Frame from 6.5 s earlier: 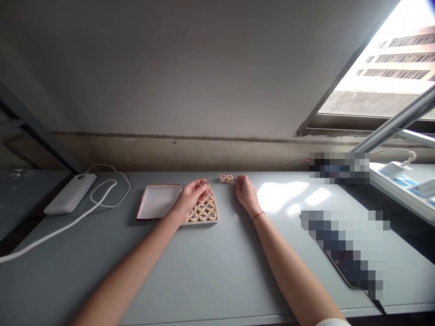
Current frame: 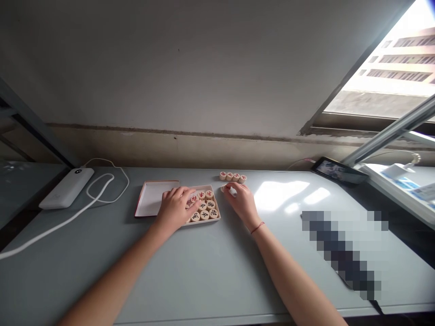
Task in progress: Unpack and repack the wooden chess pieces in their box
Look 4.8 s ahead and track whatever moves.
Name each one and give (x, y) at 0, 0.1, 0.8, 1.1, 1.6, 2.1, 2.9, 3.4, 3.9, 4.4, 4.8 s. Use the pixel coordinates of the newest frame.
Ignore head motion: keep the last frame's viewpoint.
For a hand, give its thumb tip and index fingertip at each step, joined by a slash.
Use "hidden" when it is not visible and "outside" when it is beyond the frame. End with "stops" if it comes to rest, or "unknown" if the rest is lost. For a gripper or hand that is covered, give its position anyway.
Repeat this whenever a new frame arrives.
round wooden chess piece: (224, 189) (224, 186) (224, 182) stops
round wooden chess piece: hidden hidden hidden hidden hidden (204, 196) (234, 187) stops
round wooden chess piece: hidden hidden hidden hidden hidden hidden (192, 185) (209, 191) (233, 186) (232, 183) (232, 181)
left hand: (199, 202)/(197, 193) (204, 215)/(201, 194) (203, 221)/(202, 192) (206, 213)/(201, 190) (197, 193)/(197, 201) (197, 194)/(201, 194) (197, 189)/(196, 179) (208, 198)/(210, 188) (201, 195)/(203, 189) (199, 195)/(202, 190) (200, 196)/(203, 192)
right hand: (227, 188)/(226, 189) (226, 191)/(224, 188) (226, 186)/(224, 182) (225, 185)/(224, 180) (207, 194)/(203, 197) (207, 194)/(203, 196) (237, 186)/(234, 186) (214, 194)/(213, 191) (234, 189)/(232, 183) stops

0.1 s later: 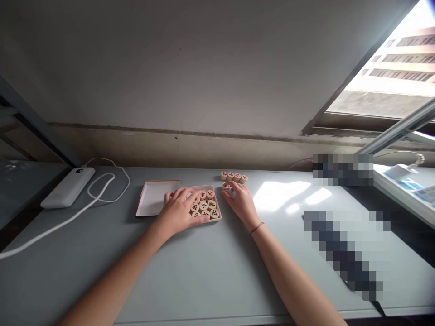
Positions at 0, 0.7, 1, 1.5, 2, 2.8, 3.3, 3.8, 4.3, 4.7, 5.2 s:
round wooden chess piece: hidden hidden hidden hidden (205, 196) (234, 187) stops
round wooden chess piece: hidden hidden hidden hidden hidden (193, 185) (210, 191) (234, 186) (233, 183) stops
left hand: (205, 215)/(201, 194) (204, 221)/(202, 192) (207, 213)/(202, 190) (198, 193)/(198, 201) (197, 193)/(202, 194) (198, 189)/(197, 179) (209, 198)/(210, 188) (202, 195)/(204, 188) (200, 195)/(203, 190) (201, 196)/(204, 192) (200, 196)/(200, 202)
right hand: (227, 191)/(225, 187) (227, 186)/(225, 182) (226, 185)/(225, 180) (208, 194)/(203, 197) (208, 194)/(204, 196) (238, 186)/(235, 186) (215, 194)/(214, 191) (235, 189)/(233, 183) (233, 187)/(232, 184) (233, 186)/(233, 184) (215, 192)/(210, 194)

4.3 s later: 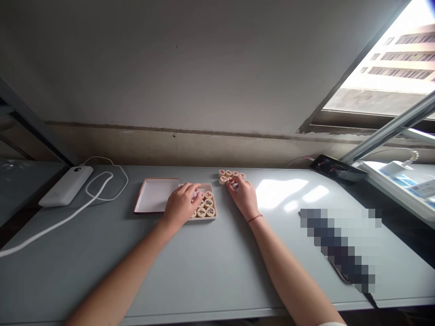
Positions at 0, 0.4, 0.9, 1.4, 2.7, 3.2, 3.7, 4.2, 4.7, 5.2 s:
round wooden chess piece: hidden hidden hidden (207, 191) (237, 188) (237, 188) (237, 183) stops
round wooden chess piece: hidden hidden hidden hidden (206, 192) (240, 185) (238, 180) stops
left hand: (198, 193)/(201, 188) (198, 193)/(201, 190) (198, 194)/(198, 199) (202, 192)/(200, 195) (208, 197)/(212, 186) (180, 187)/(183, 186) (178, 190)/(186, 186) (197, 192)/(196, 198) (211, 196)/(208, 199) (211, 192)/(210, 191)
right hand: (230, 185)/(230, 182) (231, 184)/(231, 182) (212, 190)/(208, 192) (209, 193)/(206, 191) (208, 196)/(207, 192) (239, 189)/(239, 187) (239, 185)/(238, 180) (221, 189)/(216, 189) (218, 196)/(211, 192) (213, 194)/(210, 196)

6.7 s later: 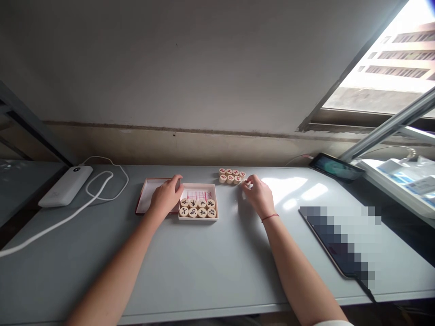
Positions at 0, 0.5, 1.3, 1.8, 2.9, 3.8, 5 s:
round wooden chess piece: (184, 203) (184, 203) (185, 203) (186, 203) (223, 188) stops
round wooden chess piece: hidden hidden hidden hidden (204, 187) (225, 185) (224, 183)
round wooden chess piece: (193, 202) (193, 202) (193, 202) (193, 202) (193, 202) (193, 202) (206, 195)
left hand: (181, 185)/(182, 180) (180, 189)/(184, 182) (188, 201)/(188, 209) (186, 207)/(187, 204) (205, 192)/(204, 187) (180, 193)/(181, 180) (200, 193)/(199, 192)
right hand: (247, 185)/(247, 184) (243, 182)/(243, 179) (211, 194)/(223, 206) (213, 191)/(219, 203) (223, 188)/(228, 193) (227, 191)/(225, 188) (207, 197)/(203, 190)

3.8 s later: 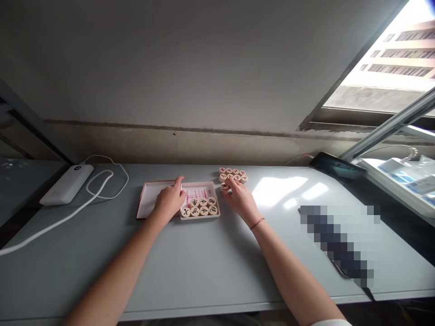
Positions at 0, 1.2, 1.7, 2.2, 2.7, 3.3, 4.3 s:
round wooden chess piece: (194, 202) (205, 194) (234, 184) (233, 188) (233, 188) (232, 188) hidden
round wooden chess piece: hidden hidden (196, 182) (207, 190) (234, 186) (232, 183) (231, 183)
left hand: (179, 191)/(181, 179) (199, 191)/(199, 191) (198, 186)/(197, 180) (205, 194)/(208, 187) (202, 196)/(203, 194) (202, 196)/(204, 195) (207, 189)/(207, 185)
right hand: (226, 190)/(225, 187) (207, 195)/(203, 188) (235, 183)/(235, 185) (208, 194)/(211, 192) (234, 190)/(237, 193) (230, 188)/(237, 193) (209, 195)/(207, 196)

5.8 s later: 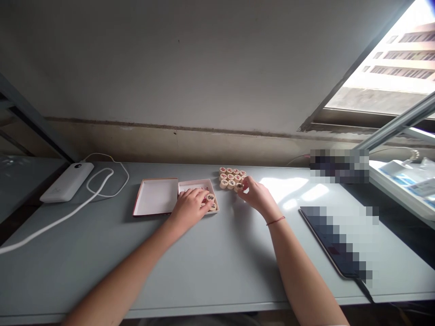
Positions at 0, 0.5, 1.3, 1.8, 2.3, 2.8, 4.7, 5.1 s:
round wooden chess piece: (211, 197) (211, 197) (215, 194) (253, 178) (248, 188) hidden (246, 189) (246, 189)
round wooden chess piece: hidden hidden hidden (207, 187) (208, 189) (214, 195) (246, 185) (246, 185)
left hand: (211, 202)/(210, 196) (204, 198)/(210, 195) (210, 196)/(210, 197) (206, 190)/(208, 186) (209, 194)/(211, 186) (215, 201)/(214, 194) unknown
right hand: (242, 192)/(242, 188) (234, 188)/(231, 187) (217, 196)/(212, 200) (251, 178)/(251, 184) (247, 187)/(252, 197) (220, 195)/(225, 198) (211, 195)/(211, 197) (211, 194)/(212, 199)

